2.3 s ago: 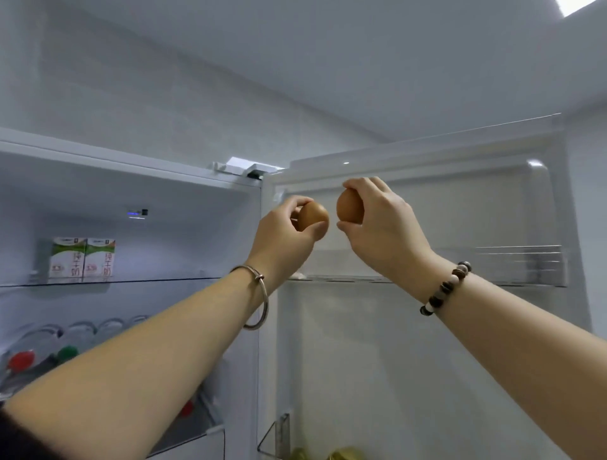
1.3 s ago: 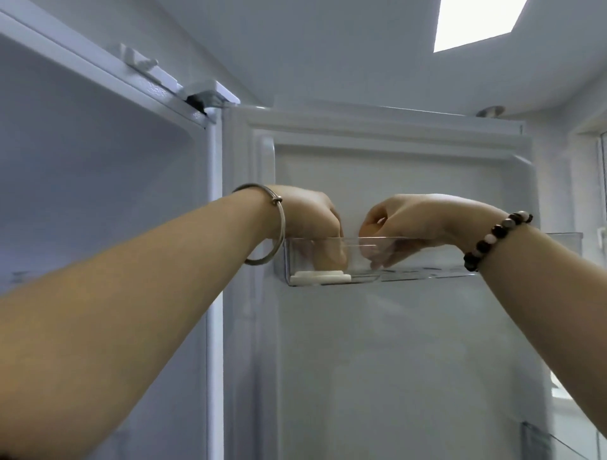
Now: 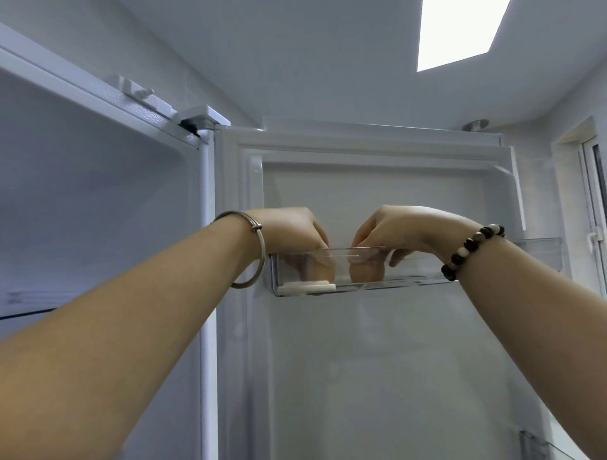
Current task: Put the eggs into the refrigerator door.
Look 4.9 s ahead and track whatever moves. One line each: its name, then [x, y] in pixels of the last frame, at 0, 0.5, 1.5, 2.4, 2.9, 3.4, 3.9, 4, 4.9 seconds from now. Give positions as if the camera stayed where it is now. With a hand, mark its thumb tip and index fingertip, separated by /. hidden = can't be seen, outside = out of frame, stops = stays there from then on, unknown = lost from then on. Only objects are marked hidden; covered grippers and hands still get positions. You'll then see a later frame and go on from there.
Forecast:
left hand: [335, 263]/[331, 265] [331, 258]/[332, 261] [325, 205]/[320, 216] outside unknown
right hand: [349, 257]/[351, 260] [345, 257]/[352, 256] [365, 211]/[374, 220] outside unknown

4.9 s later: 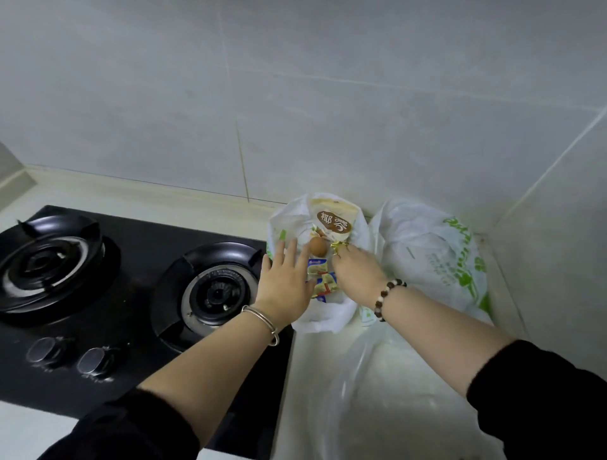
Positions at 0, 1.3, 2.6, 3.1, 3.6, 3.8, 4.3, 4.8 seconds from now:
brown egg: [318, 247] hidden outside hidden hidden hidden hidden hidden
left hand: [315, 274]/[305, 239] [318, 252]/[320, 239] unknown
right hand: [342, 268]/[338, 263] [356, 274]/[343, 266] outside unknown

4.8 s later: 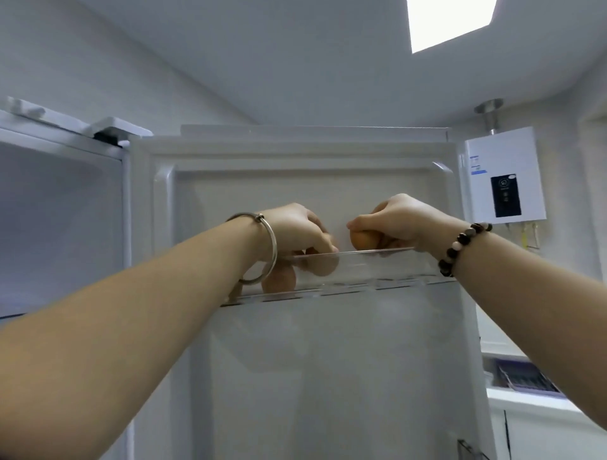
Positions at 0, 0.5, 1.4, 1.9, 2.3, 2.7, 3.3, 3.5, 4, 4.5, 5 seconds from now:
brown egg: [322, 259] [330, 274] [330, 276] [331, 277] [332, 278] [331, 277] [330, 276] [329, 276] [333, 281] stops
brown egg: [366, 236] [368, 248] [376, 266] [379, 272] stops
left hand: [343, 258]/[333, 251] [336, 274]/[333, 267] [342, 268]/[341, 264] [342, 264]/[341, 262] [343, 261]/[340, 262] [342, 266]/[343, 262] [344, 264]/[343, 260] [345, 255]/[342, 257] [350, 217]/[337, 192] [399, 256]/[389, 180] outside
right hand: [345, 224]/[363, 235] [344, 235]/[363, 243] [358, 266]/[364, 270] [353, 266]/[364, 264] [358, 266]/[373, 265] [363, 266]/[376, 268] [362, 264]/[375, 268] [363, 259]/[377, 267] [378, 204]/[381, 195] [414, 250]/[431, 198] outside

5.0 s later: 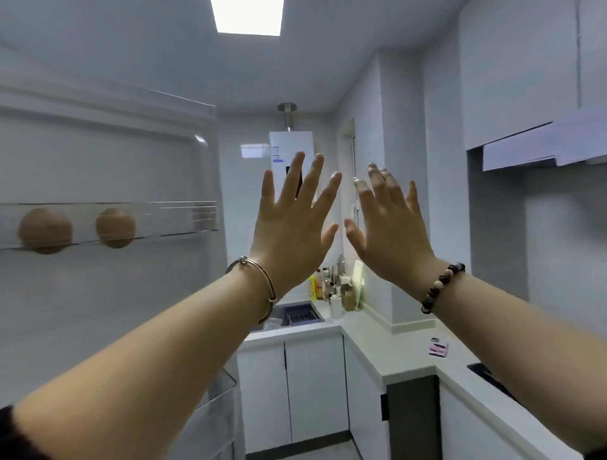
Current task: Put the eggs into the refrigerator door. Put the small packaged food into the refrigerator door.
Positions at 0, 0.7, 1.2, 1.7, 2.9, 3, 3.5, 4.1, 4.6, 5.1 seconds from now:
small blue and gold butter packet: hidden hidden hidden outside outside outside outside outside outside [583, 375]
small blue and gold butter packet: hidden hidden hidden outside outside outside outside outside outside [598, 378]
left hand: [342, 220]/[334, 165] outside outside outside outside outside outside outside outside [574, 374]/[576, 376]
right hand: [343, 221]/[356, 183] outside outside outside outside outside outside outside outside [604, 379]/[599, 374]

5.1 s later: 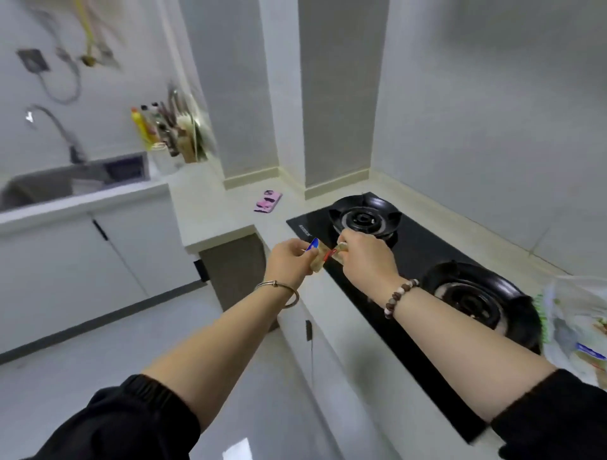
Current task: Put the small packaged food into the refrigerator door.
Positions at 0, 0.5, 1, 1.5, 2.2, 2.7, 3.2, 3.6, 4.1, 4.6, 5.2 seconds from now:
small blue and gold butter packet: [318, 252] outside hidden hidden hidden hidden hidden hidden hidden hidden hidden
small blue and gold butter packet: [340, 248] outside hidden hidden hidden hidden hidden hidden hidden hidden hidden
left hand: [314, 249]/[315, 251] outside unknown
right hand: [344, 250]/[341, 245] outside unknown

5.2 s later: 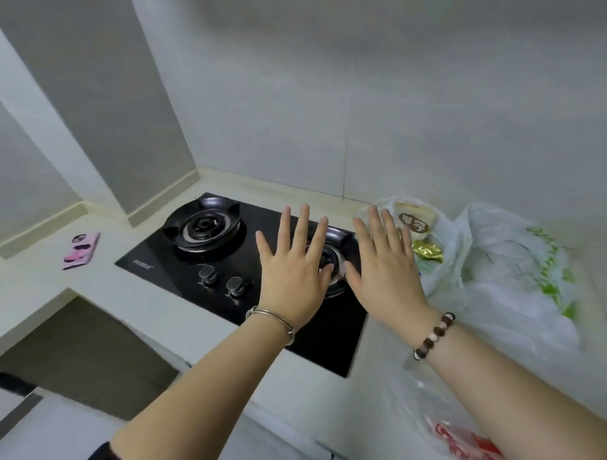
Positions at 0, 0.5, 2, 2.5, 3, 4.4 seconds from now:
small blue and gold butter packet: [396, 259] [396, 259] [377, 219] [214, 233] hidden hidden
small blue and gold butter packet: [409, 267] [409, 267] [396, 230] [235, 249] outside hidden
left hand: [330, 266]/[319, 221] [361, 258]/[362, 226] [373, 220]/[368, 224] [212, 237]/[209, 251] unknown
right hand: [348, 263]/[361, 223] [396, 252]/[414, 234] [397, 238]/[401, 228] [243, 257]/[246, 258] outside unknown

